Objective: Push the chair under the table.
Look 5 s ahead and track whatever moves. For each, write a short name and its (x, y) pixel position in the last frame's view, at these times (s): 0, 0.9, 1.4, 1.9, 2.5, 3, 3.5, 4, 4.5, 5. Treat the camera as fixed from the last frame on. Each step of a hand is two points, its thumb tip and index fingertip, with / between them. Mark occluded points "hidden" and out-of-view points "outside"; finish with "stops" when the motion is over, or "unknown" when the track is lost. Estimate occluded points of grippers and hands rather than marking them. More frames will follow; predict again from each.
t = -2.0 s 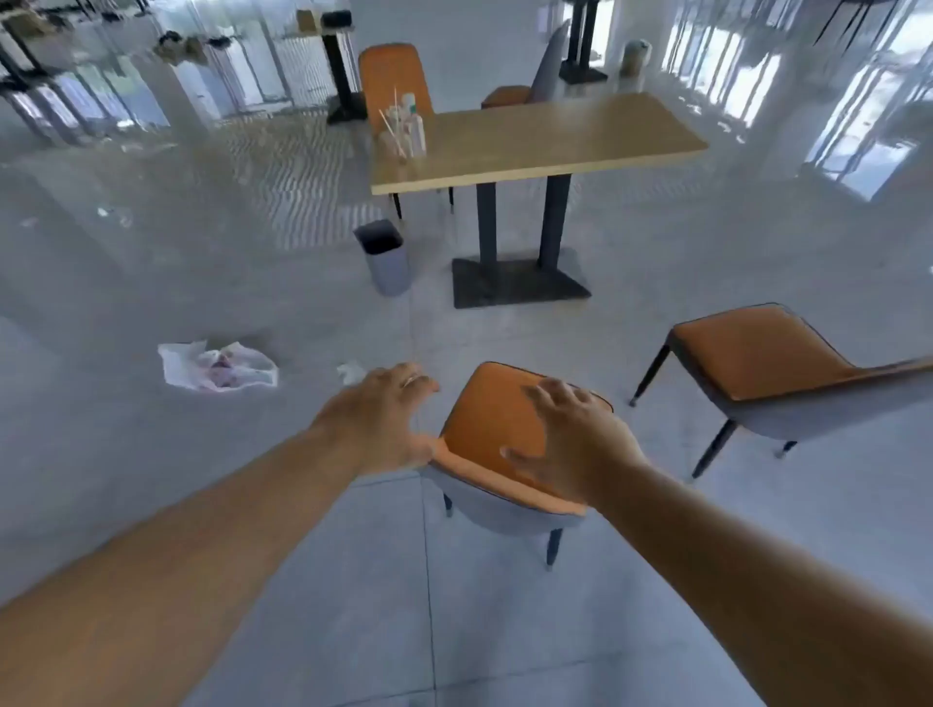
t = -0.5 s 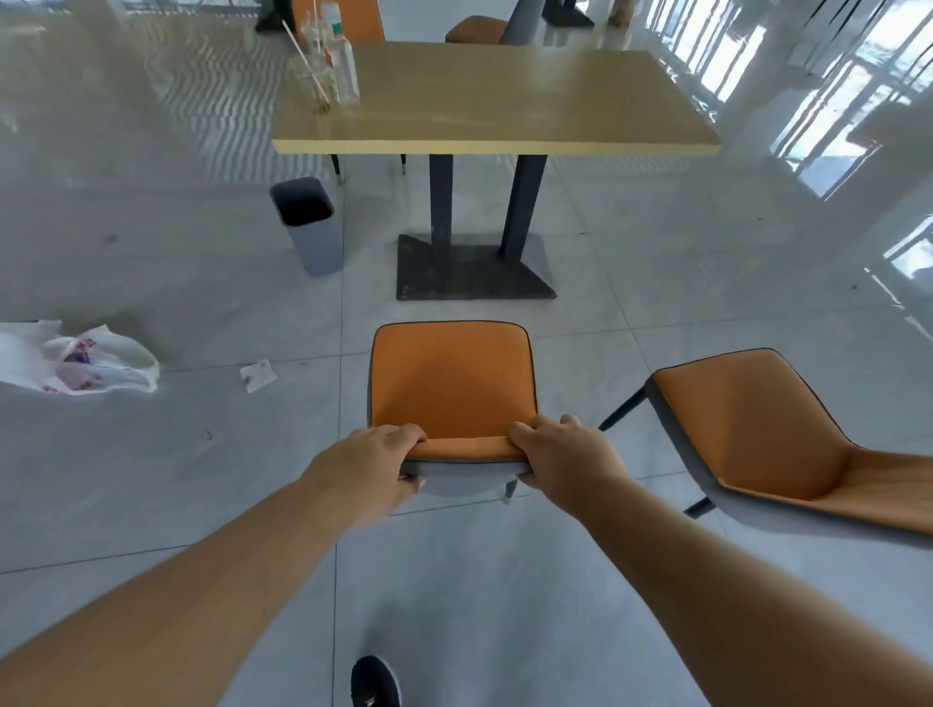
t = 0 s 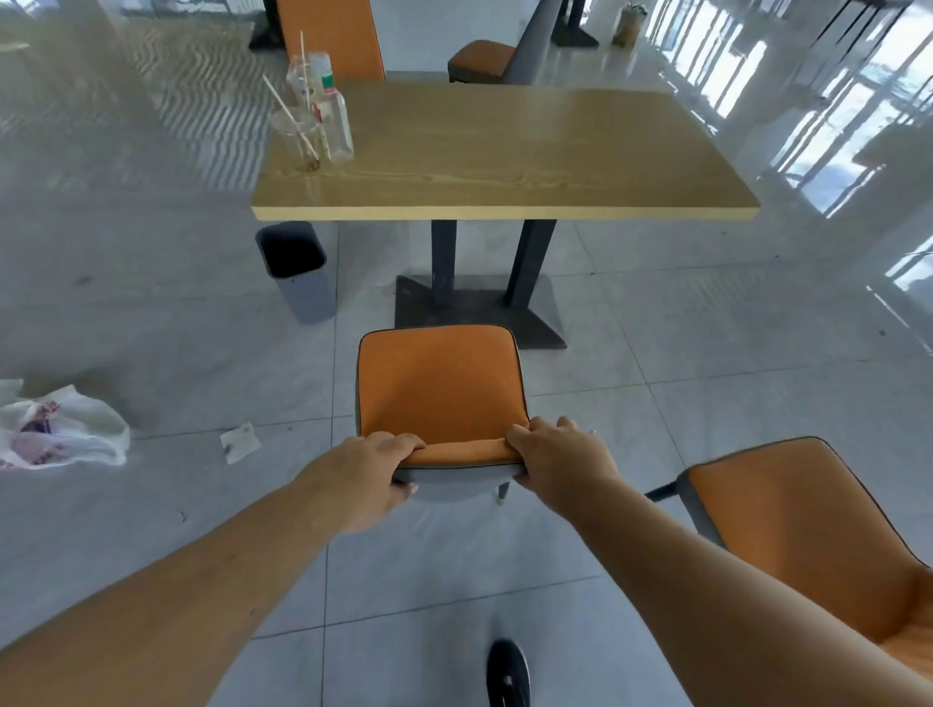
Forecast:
orange and grey chair: (442, 408) (445, 321) (457, 320) (511, 342) stops
orange and grey chair: (816, 554) (816, 554) (816, 554) (816, 554) (816, 554) (816, 554) (816, 554) (782, 552) (732, 487) (689, 398)
left hand: (417, 478)/(425, 442) (414, 331)/(415, 308) (547, 342)/(534, 308) outside outside outside outside outside outside (841, 448)/(809, 415)
right hand: (510, 470)/(518, 447) (489, 331)/(496, 313) (672, 394)/(702, 326) outside outside outside outside outside outside (898, 428)/(870, 410)

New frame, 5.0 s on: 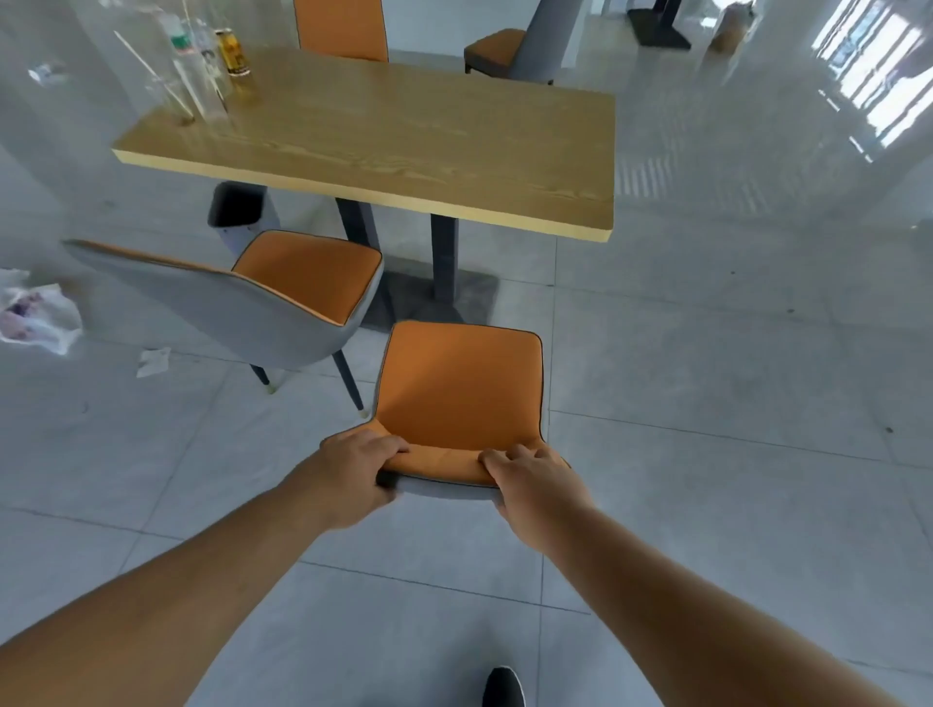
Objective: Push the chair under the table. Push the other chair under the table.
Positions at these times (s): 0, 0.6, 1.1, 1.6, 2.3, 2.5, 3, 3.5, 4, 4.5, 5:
orange and grey chair: (270, 299) (270, 299) (250, 264) (249, 268) (307, 185) stops
orange and grey chair: (455, 415) (445, 318) (440, 319) (427, 317) (455, 237) stops
left hand: (403, 483)/(408, 442) (389, 334)/(399, 309) (240, 294)/(243, 265) (208, 300)/(212, 289) (311, 31)/outside outside unknown
right hand: (490, 485)/(484, 458) (467, 345)/(464, 331) (368, 330)/(375, 319) (347, 335)/(348, 330) (387, 41)/(449, 17) outside unknown

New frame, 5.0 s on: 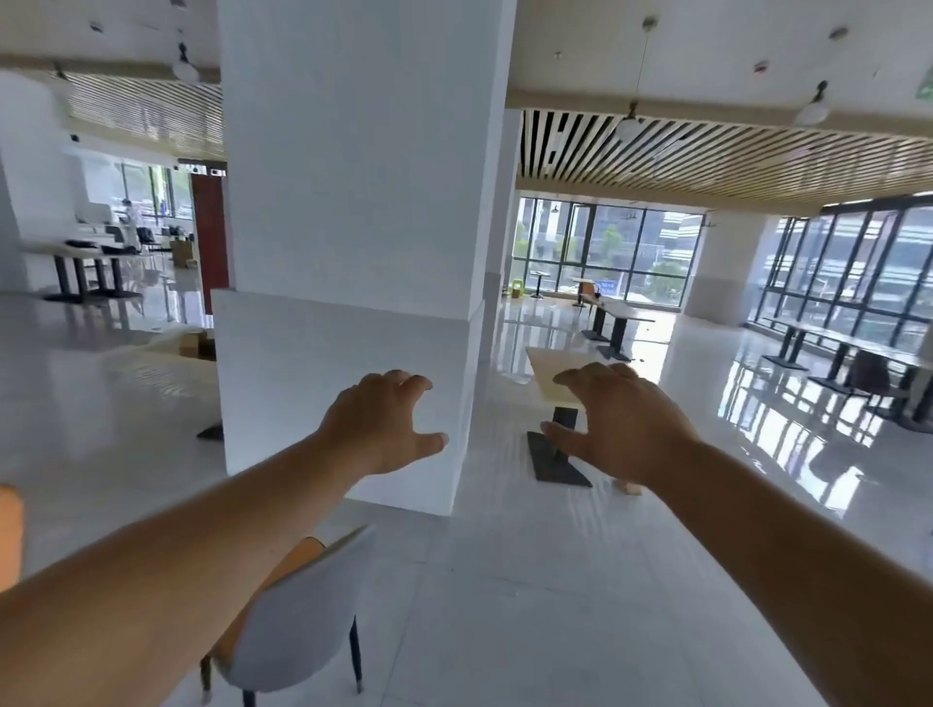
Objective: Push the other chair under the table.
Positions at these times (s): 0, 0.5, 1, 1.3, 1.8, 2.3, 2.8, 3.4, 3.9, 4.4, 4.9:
orange and grey chair: (292, 620) (292, 620) (292, 620) (292, 620) (294, 593) (218, 696) outside outside outside outside outside
left hand: (449, 436)/(427, 378) (424, 382)/(406, 350) (323, 469)/(293, 454) (315, 532)/(278, 526) (301, 592)/(290, 586) (304, 634)/(295, 643) outside outside outside (65, 617)/(13, 676) (78, 476)/(36, 499)
right hand: (540, 423)/(556, 374) (451, 373)/(450, 347) (360, 447)/(347, 429) (347, 508)/(330, 496) (352, 554)/(342, 549) (303, 573)/(290, 580) (242, 689)/outside outside outside (36, 616)/outside (59, 481)/(8, 491)

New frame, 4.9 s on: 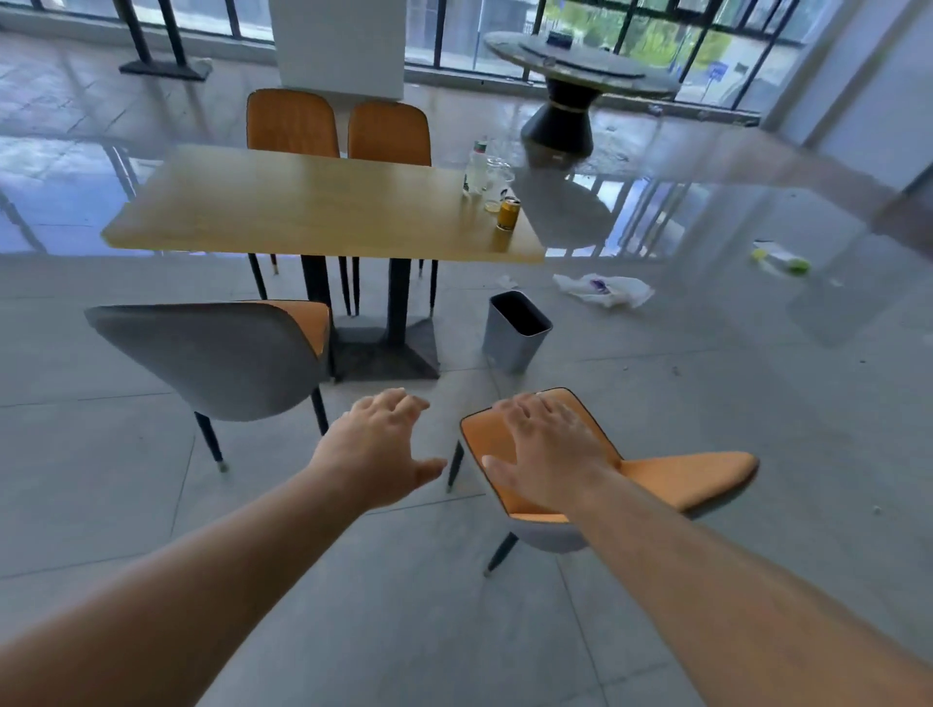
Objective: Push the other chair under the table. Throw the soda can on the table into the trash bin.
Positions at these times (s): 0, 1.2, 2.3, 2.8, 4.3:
orange and grey chair: (590, 474) (590, 474) (437, 356) (410, 330) (407, 345)
left hand: (452, 460)/(427, 392) (748, 539)/(702, 471) (459, 348)/(459, 336) (412, 315)/(413, 302) (326, 152)/(306, 128)
right hand: (483, 453)/(501, 399) (755, 512)/(720, 451) (503, 343)/(497, 332) (458, 319)/(458, 307) (356, 157)/(381, 134)

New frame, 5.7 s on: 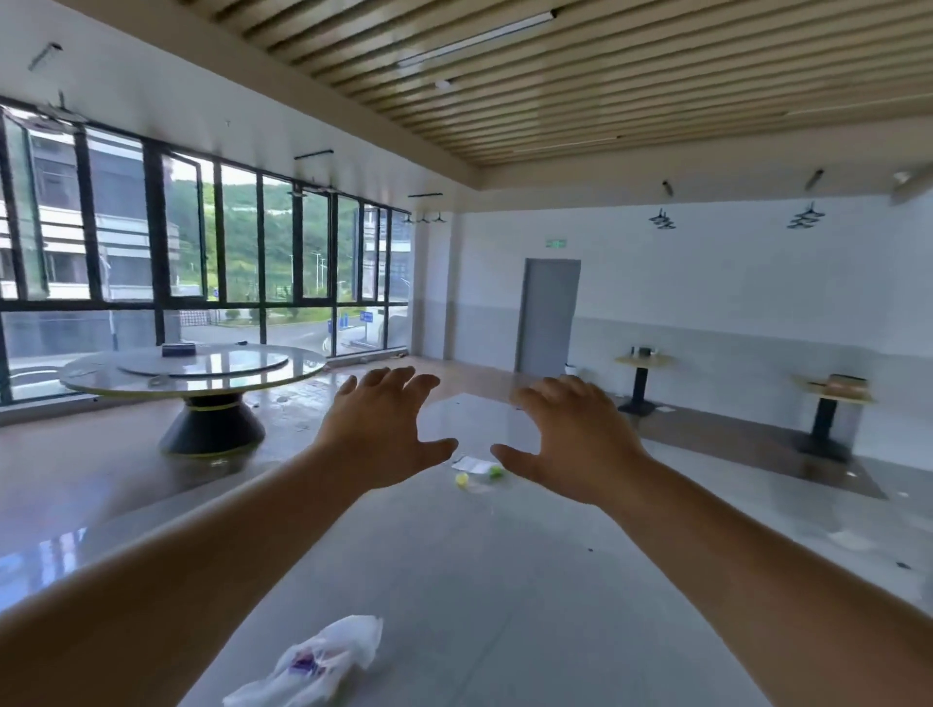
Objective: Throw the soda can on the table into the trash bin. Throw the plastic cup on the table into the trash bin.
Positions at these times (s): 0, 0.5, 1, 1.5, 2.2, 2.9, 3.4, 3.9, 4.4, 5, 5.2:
left hand: (457, 440)/(435, 372) (431, 396)/(417, 356) (134, 486)/(63, 453) outside outside outside outside outside outside outside outside
right hand: (494, 445)/(514, 394) (442, 377)/(446, 348) (173, 451)/(139, 424) outside outside outside outside outside outside outside outside

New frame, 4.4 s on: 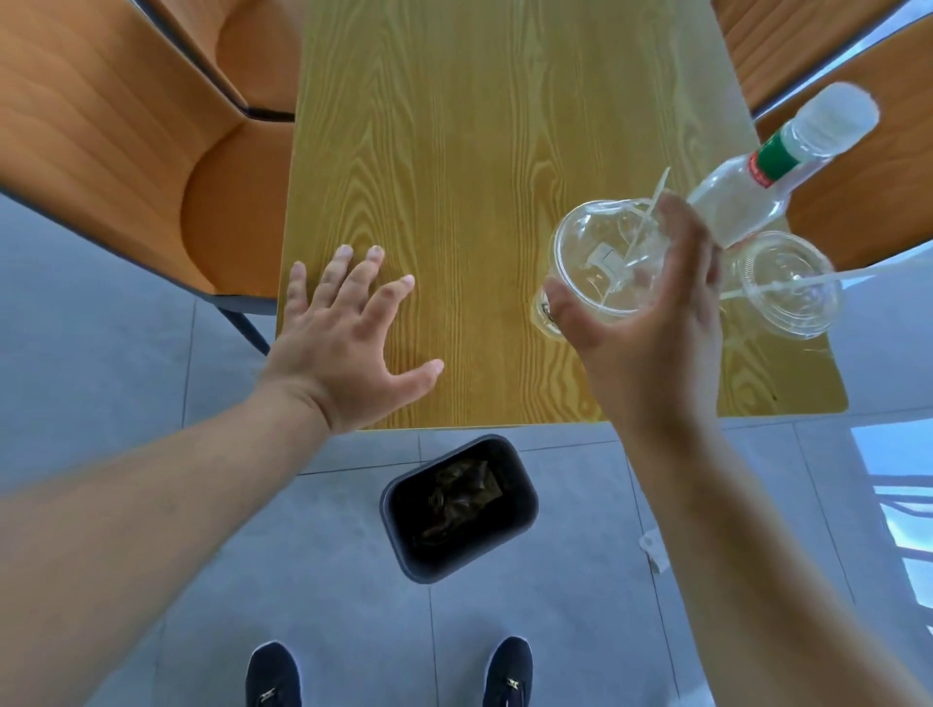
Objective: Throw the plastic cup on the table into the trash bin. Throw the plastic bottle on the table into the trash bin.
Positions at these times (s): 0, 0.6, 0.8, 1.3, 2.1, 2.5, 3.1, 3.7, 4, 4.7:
clear plastic cup with logo: (601, 267) (487, 526) (477, 518) hidden hidden hidden hidden hidden hidden hidden
clear plastic cup with long straw: (780, 286) (780, 286) (780, 286) (780, 286) (726, 311) (604, 384) (484, 493) hidden hidden hidden
clear plastic bottle with green and red label: (751, 187) (751, 187) (751, 187) (751, 187) (751, 187) (751, 187) (751, 187) (705, 203) (611, 355) (482, 516)
left hand: (438, 358)/(405, 276) (437, 355)/(402, 277) (438, 354)/(405, 276) (439, 355)/(405, 275) (435, 341)/(418, 283) (507, 330)/(483, 261) stops
right hand: (556, 282)/(665, 199) (444, 580)/(513, 472) (438, 587)/(484, 467) (713, 346)/(849, 302) (689, 320)/(793, 294) (559, 414)/(650, 354) (472, 552)/(521, 451) (669, 200)/(743, 172) (575, 397)/(631, 327) (477, 583)/(518, 476)

